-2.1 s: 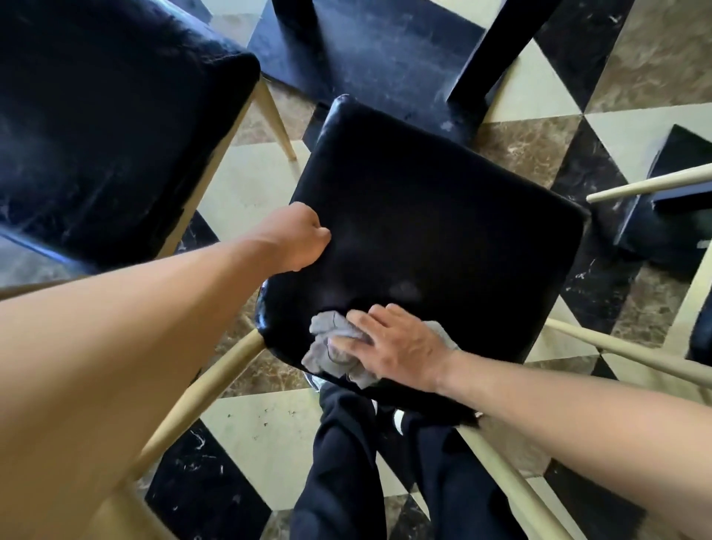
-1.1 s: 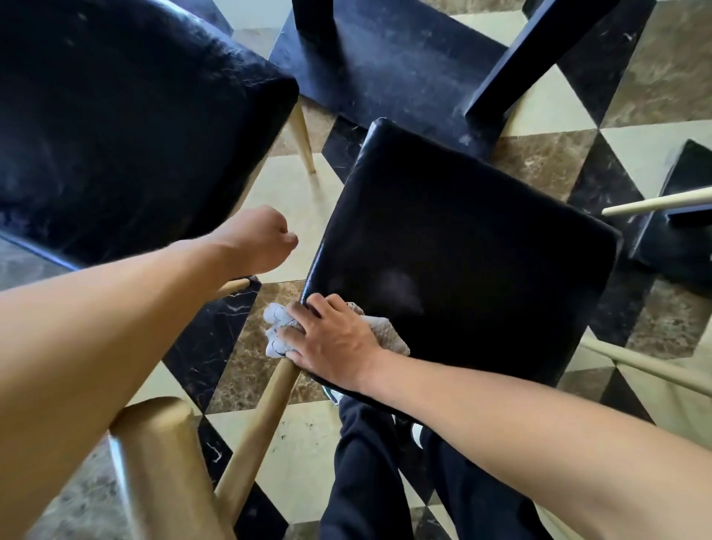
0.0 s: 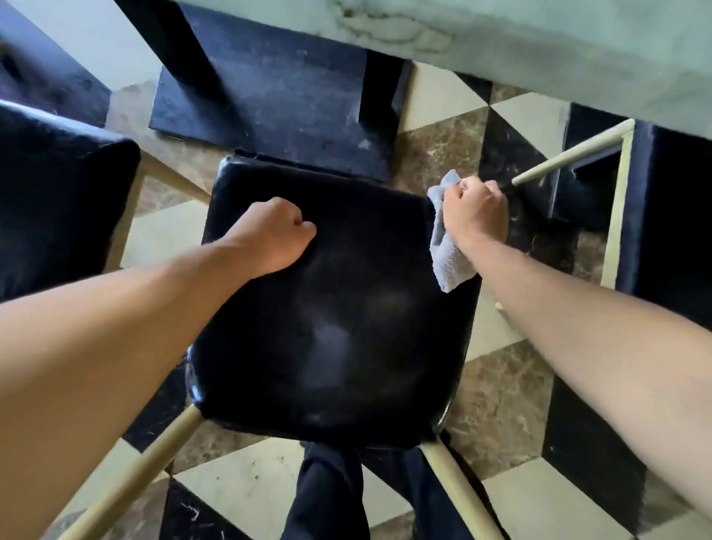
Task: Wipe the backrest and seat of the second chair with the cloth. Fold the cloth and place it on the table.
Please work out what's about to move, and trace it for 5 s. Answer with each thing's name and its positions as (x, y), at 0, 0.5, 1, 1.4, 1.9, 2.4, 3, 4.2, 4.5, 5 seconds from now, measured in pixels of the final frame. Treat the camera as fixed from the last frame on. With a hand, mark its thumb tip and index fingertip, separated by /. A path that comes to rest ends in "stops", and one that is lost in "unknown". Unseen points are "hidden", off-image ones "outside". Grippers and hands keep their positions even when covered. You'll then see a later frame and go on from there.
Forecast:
grey cloth: (447, 239) (444, 345) (376, 400) (318, 382) (269, 371) (349, 426) (272, 291) hidden hidden hidden
left hand: (304, 223)/(289, 246) (366, 272)/(354, 291) (345, 295)/(334, 315) (313, 302)/(302, 323) (249, 300)/(239, 324) (238, 321)/(231, 345) (233, 335)/(248, 350) unknown
right hand: (464, 184)/(461, 188) (451, 337)/(470, 310) (403, 445)/(377, 423) (350, 380)/(310, 391) (301, 390)/(270, 381) (388, 437)/(347, 440) (234, 318)/(280, 220) unknown

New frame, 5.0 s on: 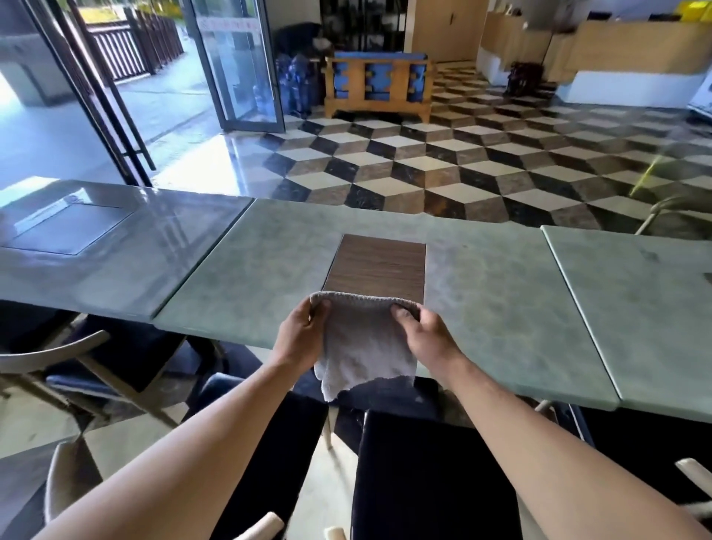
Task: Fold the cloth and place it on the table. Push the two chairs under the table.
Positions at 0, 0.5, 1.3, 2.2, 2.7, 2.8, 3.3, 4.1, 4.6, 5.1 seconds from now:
grey cloth: (363, 341) (354, 332) (351, 326) stops
wooden chair with black seat: (273, 462) (273, 462) (273, 462) (273, 462) (273, 462) (273, 462) (273, 462) (273, 462) (237, 451) (237, 455)
left hand: (325, 300)/(332, 306) (326, 284)/(329, 297) (336, 285)/(331, 296) (319, 277)/(315, 272) (254, 216)/(251, 196) (232, 214)/(228, 194) (132, 268)/(137, 253) (58, 469)/(60, 459) (74, 466)/(55, 472) (92, 463)/(82, 463)
right hand: (393, 305)/(390, 313) (379, 291)/(384, 303) (374, 292)/(377, 301) (369, 271)/(381, 266) (354, 197)/(371, 188) (337, 195)/(354, 185) (225, 259)/(249, 253) (211, 504)/(215, 508) (235, 518)/outside (238, 513)/(236, 528)

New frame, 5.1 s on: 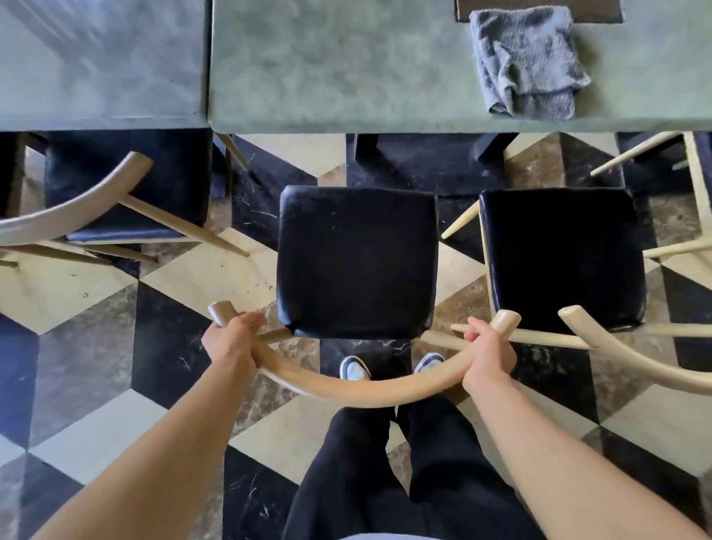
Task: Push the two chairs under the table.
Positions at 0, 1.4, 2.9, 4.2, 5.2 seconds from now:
wooden chair with black seat: (357, 265) (364, 187) (357, 184) (397, 176) (397, 176)
left hand: (261, 314)/(249, 316) (269, 180)/(258, 175) (271, 150)/(257, 167) (682, 228)/(672, 244) (585, 315)/(551, 307)
right hand: (466, 321)/(466, 332) (471, 179)/(477, 182) (465, 147)/(471, 168) outside outside

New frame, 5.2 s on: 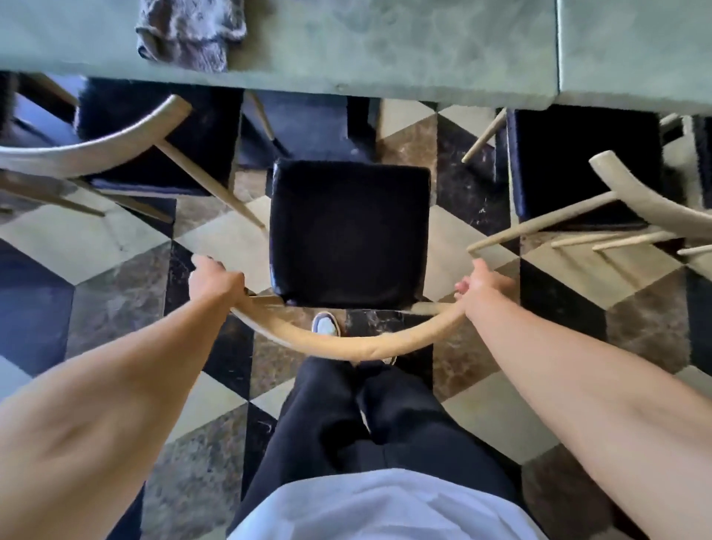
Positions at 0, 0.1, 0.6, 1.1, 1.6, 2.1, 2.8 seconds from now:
wooden chair with black seat: (349, 236) (354, 236) (349, 235) (354, 184) (358, 170) stops
left hand: (236, 276)/(213, 268) (236, 275)/(225, 272) (226, 243)/(229, 252) (237, 176)/(230, 178) (220, 114)/(242, 129) (213, 97)/(239, 112) (221, 73)/(247, 101)
right hand: (480, 263)/(475, 276) (482, 261)/(473, 274) (475, 260)/(473, 269) (482, 197)/(484, 204) (487, 130)/(481, 139) (514, 105)/(487, 113) (508, 106)/(485, 126)

